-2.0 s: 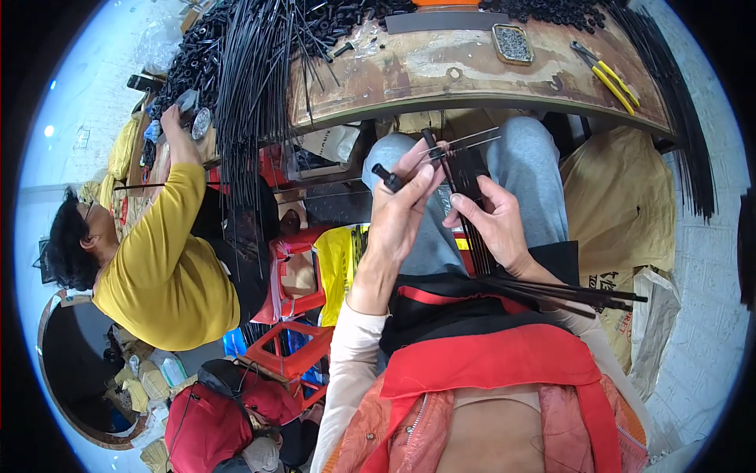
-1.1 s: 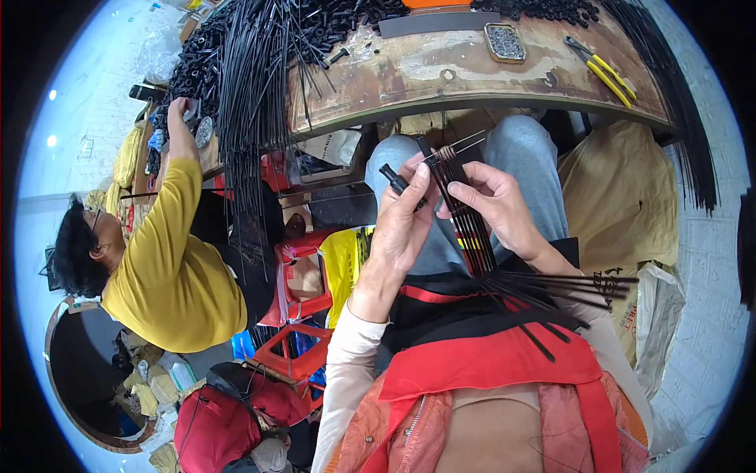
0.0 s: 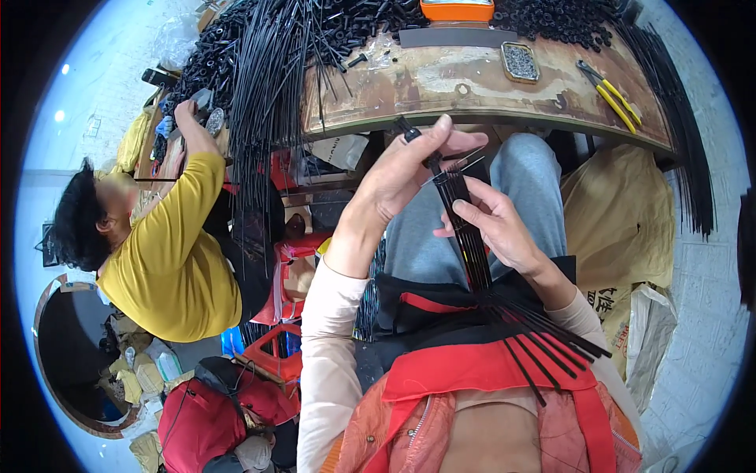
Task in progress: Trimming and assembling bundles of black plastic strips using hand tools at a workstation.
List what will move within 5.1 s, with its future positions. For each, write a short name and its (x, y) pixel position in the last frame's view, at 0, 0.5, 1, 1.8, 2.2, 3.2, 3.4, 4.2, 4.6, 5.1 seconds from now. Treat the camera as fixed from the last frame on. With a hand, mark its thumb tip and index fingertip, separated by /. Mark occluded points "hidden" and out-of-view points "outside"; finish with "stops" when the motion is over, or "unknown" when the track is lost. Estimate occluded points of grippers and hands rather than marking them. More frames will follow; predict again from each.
bundle of black umbrella ribs: (469, 236) (471, 234) (469, 233) (470, 233) (471, 232) (470, 232) (469, 233) (445, 215) stops
black plastic runner tube: (417, 141) (441, 140) (427, 136) (431, 137) (432, 135) (430, 147) (428, 146) (419, 156) (416, 145) (407, 146)
left hand: (445, 123)/(474, 139) (426, 143)/(438, 129) (437, 146)/(430, 128) (433, 144)/(429, 131) (434, 143)/(433, 129) (430, 177)/(419, 167) (435, 174)/(412, 143) (427, 196)/(422, 165) (424, 189)/(426, 154) (421, 187)/(425, 153)

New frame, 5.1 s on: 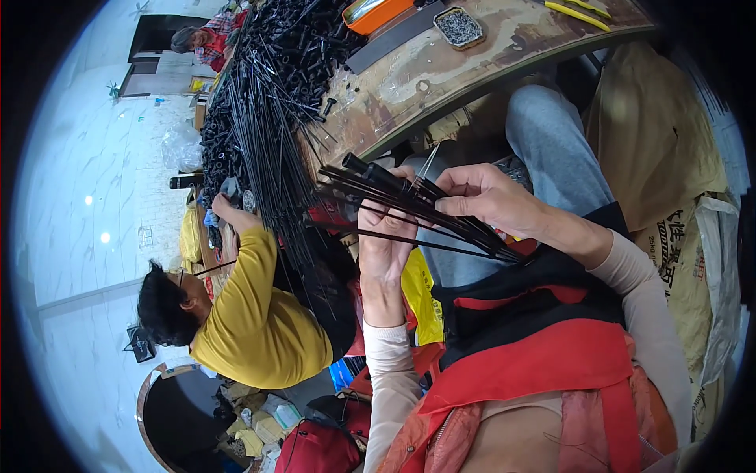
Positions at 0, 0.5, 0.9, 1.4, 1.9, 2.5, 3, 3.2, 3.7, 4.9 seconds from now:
bundle of black umbrella ribs: (443, 214) (442, 213) (441, 213) (437, 198) (432, 208) (442, 208) (445, 213) (445, 215) (444, 212) (433, 212)
black plastic runner tube: (378, 175) (380, 171) (380, 173) (387, 133) (370, 142) (388, 146) (386, 158) (387, 157) (386, 154) (407, 175)
left hand: (400, 207)/(398, 172) (404, 205)/(403, 167) (404, 202)/(402, 171) (401, 177)/(409, 157) (417, 178)/(405, 163) (429, 179)/(422, 169) (434, 176)/(418, 167) (436, 182)/(422, 170) (434, 177)/(425, 167) (447, 186)/(448, 181)
right hand: (441, 208)/(432, 203) (445, 207)/(437, 201) (444, 203)/(431, 199) (438, 190)/(425, 180) (432, 188)/(428, 173) (443, 184)/(434, 173) (442, 197)/(436, 188) (444, 191)/(437, 188) (442, 193)/(434, 185) (455, 195)/(430, 193)

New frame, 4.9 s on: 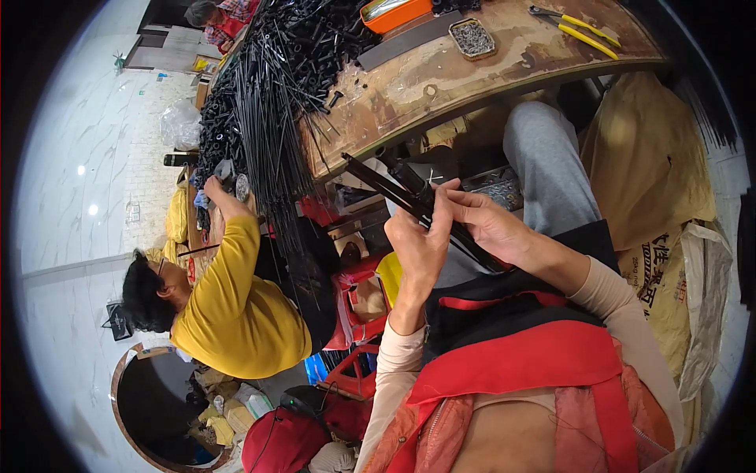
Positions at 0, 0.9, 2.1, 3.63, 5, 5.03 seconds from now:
bundle of black umbrella ribs: (428, 215) (445, 191) (446, 210) (447, 210) (455, 197) (453, 198)
black plastic runner tube: (406, 176) (436, 156) (438, 170) (448, 172) (455, 163) (453, 165)
yellow-handled nippers: (574, 27) (558, 81) (502, 215) (475, 231) (497, 227) (498, 225)
left hand: (444, 192)/(445, 186) (478, 186)/(479, 176) (478, 204)/(482, 174) (475, 205)/(485, 172) (473, 199)/(482, 197) (473, 203)/(479, 200)
right hand: (450, 201)/(426, 197) (570, 102)/(550, 103) (548, 210)/(509, 177) (543, 237)/(530, 213) (522, 223)/(536, 230) (523, 227)/(534, 234)

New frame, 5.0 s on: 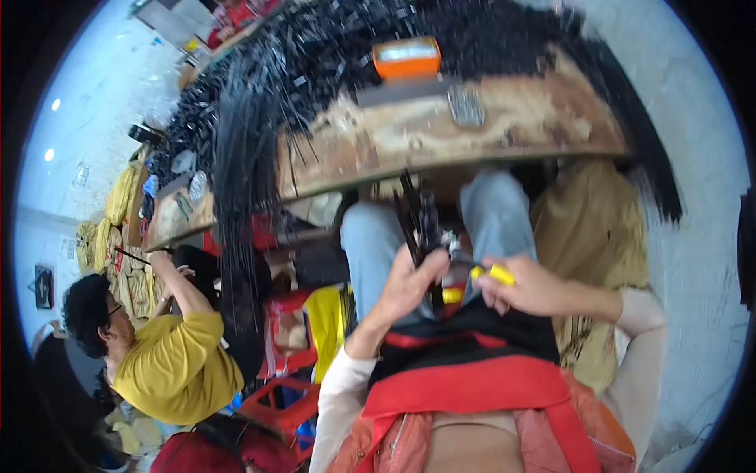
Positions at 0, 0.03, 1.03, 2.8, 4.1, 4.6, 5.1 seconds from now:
bundle of black umbrella ribs: (423, 245) (421, 246) (407, 263) (408, 258) (415, 264) (409, 260) (413, 268)
black plastic runner tube: (429, 215) (427, 216) (410, 229) (413, 226) (423, 236) (412, 229) (417, 241)
yellow-handled nippers: (484, 270) (485, 268) (486, 268) (486, 252) (491, 287) (473, 269) (481, 280)
left hand: (439, 249)/(446, 248) (438, 252)/(443, 251) (438, 268)/(433, 261) (438, 263)/(435, 254) (447, 269)/(456, 247) (438, 264)/(437, 251) (442, 274)/(438, 262)
right hand: (480, 275)/(489, 282) (481, 279)/(487, 286) (483, 281)/(505, 297) (498, 277)/(483, 237) (508, 311)/(491, 309) (469, 284)/(472, 289) (478, 288)/(481, 308)

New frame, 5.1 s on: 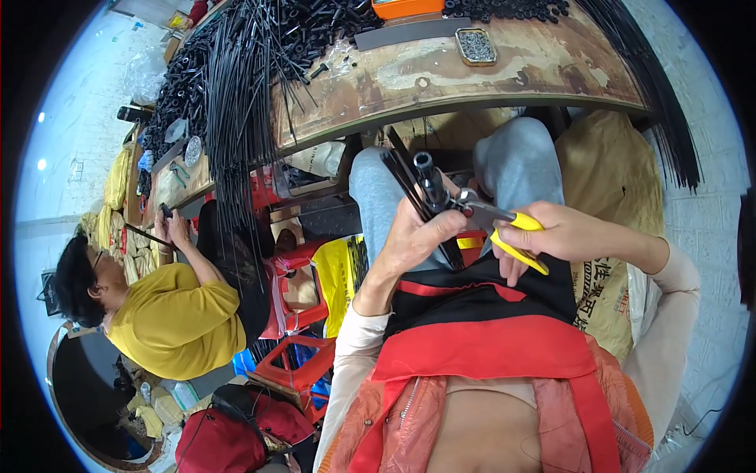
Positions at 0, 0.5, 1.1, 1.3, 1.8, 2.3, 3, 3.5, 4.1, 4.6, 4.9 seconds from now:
bundle of black umbrella ribs: (426, 210) (423, 199) (415, 162) (414, 166) (415, 192) (415, 191) (410, 184) (410, 184) (410, 188) (413, 196) (414, 194)
black plastic runner tube: (430, 180) (431, 181) (413, 129) (414, 132) (415, 150) (414, 148) (407, 145) (408, 142) (408, 147) (413, 156) (414, 152)
yellow-handled nippers: (502, 225) (506, 193) (471, 50) (469, 38) (467, 31) (464, 45) (462, 42) (465, 36) (472, 27) (513, 24) (508, 88)
left hand: (460, 217)/(453, 203) (465, 217)/(455, 203) (430, 150)/(439, 150) (430, 155)/(438, 154) (434, 180)/(444, 177) (433, 175)/(443, 174) (427, 169)/(438, 169) (426, 169)/(436, 169) (428, 176)/(437, 173) (435, 185)/(443, 182) (421, 181)/(440, 164)
right hand: (500, 233)/(501, 255) (507, 225)/(532, 251) (496, 55)/(487, 47) (493, 48)/(483, 41) (479, 41)/(478, 38) (488, 42)/(479, 39) (486, 49)/(474, 45) (485, 44)/(478, 42) (479, 44)/(483, 43) (490, 38)/(485, 33) (479, 127)/(473, 112)

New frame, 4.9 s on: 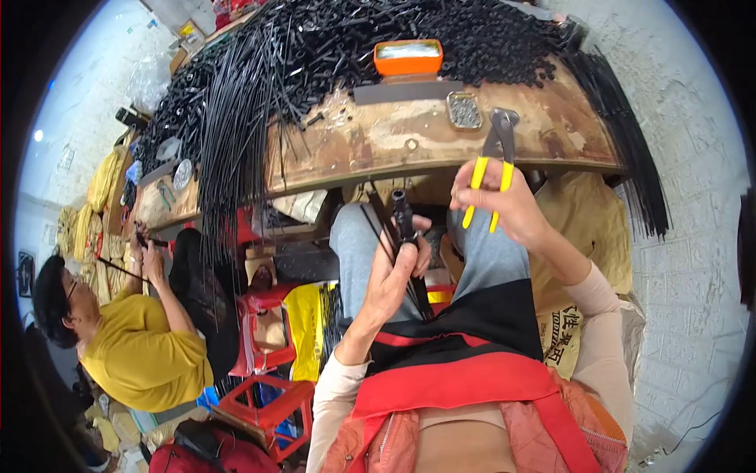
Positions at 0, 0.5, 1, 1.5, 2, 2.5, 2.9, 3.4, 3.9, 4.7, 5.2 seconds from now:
bundle of black umbrella ribs: (399, 253) (406, 259) (413, 264) (408, 267) (402, 258) (412, 261) (406, 261) (408, 236) (360, 219) hidden hidden
black plastic runner tube: (403, 214) (413, 220) (420, 228) (412, 228) (405, 216) (422, 222) (412, 225) (413, 196) (190, 240) hidden hidden
yellow-handled nippers: (495, 163) (489, 216) (483, 230) (472, 234) (461, 220) (480, 275) (476, 267) (475, 216) (550, 130) stops
left hand: (407, 242)/(424, 226) (403, 245)/(439, 219) (404, 249)/(443, 216) (402, 256)/(436, 219) (387, 232)/(430, 206) (405, 238)/(441, 241) (391, 241)/(435, 238) (389, 208)/(419, 199) (228, 235)/(266, 201) (436, 256)/(451, 242) (436, 257)/(428, 252)
right hand: (463, 194)/(459, 179) (455, 237)/(451, 227) (450, 245)/(446, 245) (441, 246)/(433, 246) (448, 237)/(450, 232) (479, 277)/(462, 258) (473, 274)/(474, 271) (477, 230)/(482, 206) (469, 304)/(453, 279) (450, 267)/(446, 242) (443, 256)/(453, 245)

